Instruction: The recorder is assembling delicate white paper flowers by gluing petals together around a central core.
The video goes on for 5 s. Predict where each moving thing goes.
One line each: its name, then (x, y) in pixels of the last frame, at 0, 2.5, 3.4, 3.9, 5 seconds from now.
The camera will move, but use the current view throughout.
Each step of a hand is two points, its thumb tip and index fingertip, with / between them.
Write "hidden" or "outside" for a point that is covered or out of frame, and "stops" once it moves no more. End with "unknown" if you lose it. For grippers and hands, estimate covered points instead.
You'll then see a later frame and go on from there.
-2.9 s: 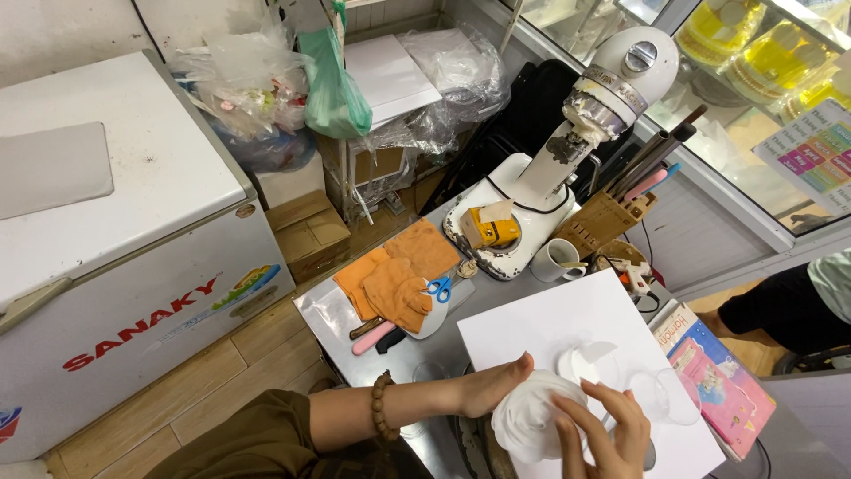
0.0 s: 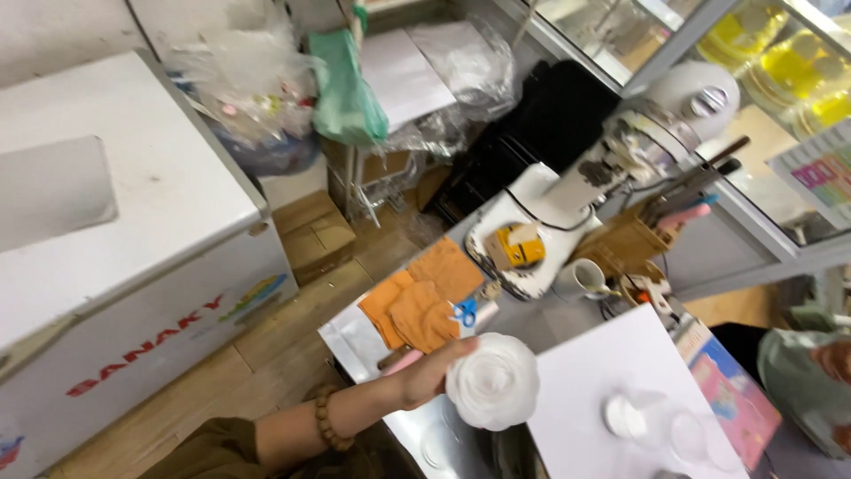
white paper flower: (492, 382) (549, 460) (538, 457) (534, 430) (537, 439)
left hand: (476, 341)/(507, 353) (530, 400)/(569, 420) (517, 394)/(561, 415) (498, 360)/(550, 392) (533, 383)/(565, 416)
right hand: (751, 448)/(754, 452) (586, 451)/(580, 438) outside unknown

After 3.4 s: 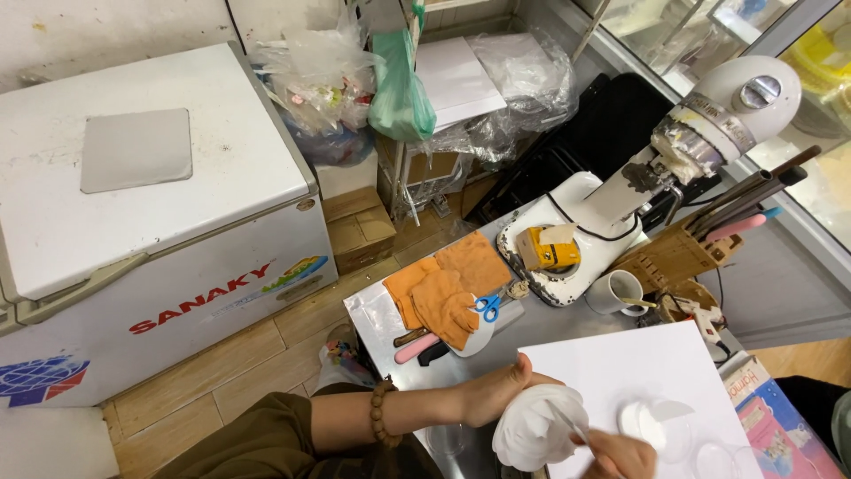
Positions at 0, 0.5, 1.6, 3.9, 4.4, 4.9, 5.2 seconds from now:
white paper flower: (539, 426) (541, 406) (542, 414) (575, 402) (520, 369) (510, 363) (522, 380)
left hand: (523, 356)/(570, 395) (512, 329)/(563, 375) (545, 358)/(575, 399) (562, 372)/(581, 375) (522, 368)/(530, 349) (510, 360)/(519, 344) (522, 378)/(532, 359)

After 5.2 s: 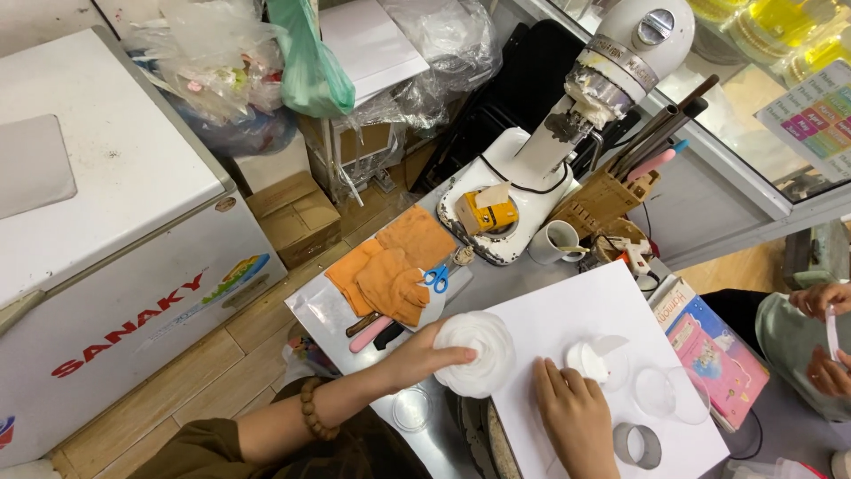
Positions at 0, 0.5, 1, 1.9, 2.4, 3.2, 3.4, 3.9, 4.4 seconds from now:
white paper flower: (473, 354) (485, 363) (486, 365) (486, 365) (484, 367) (540, 371) (544, 375) (521, 364) (517, 362)
translucent white paper petal: hidden hidden hidden hidden hidden (678, 396) (684, 389) (695, 395) (696, 398)
left hand: (472, 353)/(483, 330) (483, 361)/(493, 342) (487, 363)/(496, 344) (485, 363)/(494, 346) (484, 365)/(494, 347) (531, 376)/(542, 338) (536, 381)/(547, 343) (512, 365)/(524, 333) (510, 362)/(522, 332)
right hand: (549, 392)/(545, 360) (549, 398)/(544, 363) (586, 386)/(586, 359) (698, 403)/(704, 398) (689, 399)/(696, 397) (700, 409)/(711, 404) (706, 410)/(721, 404) (704, 413)/(714, 408) (696, 409)/(705, 405)

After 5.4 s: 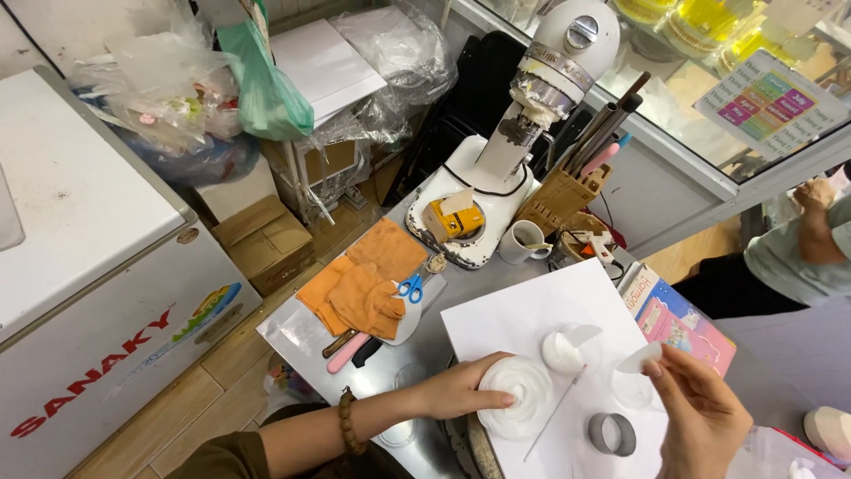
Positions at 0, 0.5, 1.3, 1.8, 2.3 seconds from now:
white paper flower: (516, 397) (519, 381) (518, 377) (516, 375) (509, 383)
translucent white paper petal: (638, 358) (541, 374) (535, 362) (531, 359) (522, 361)
left hand: (511, 400)/(524, 363) (514, 403)/(514, 343) (518, 418)/(516, 334) (517, 415)/(505, 340) (510, 417)/(510, 346)
right hand: (652, 371)/(665, 355) (555, 396)/(561, 383) (537, 400)/(539, 380) (533, 398)/(537, 378) (530, 389)/(529, 369)

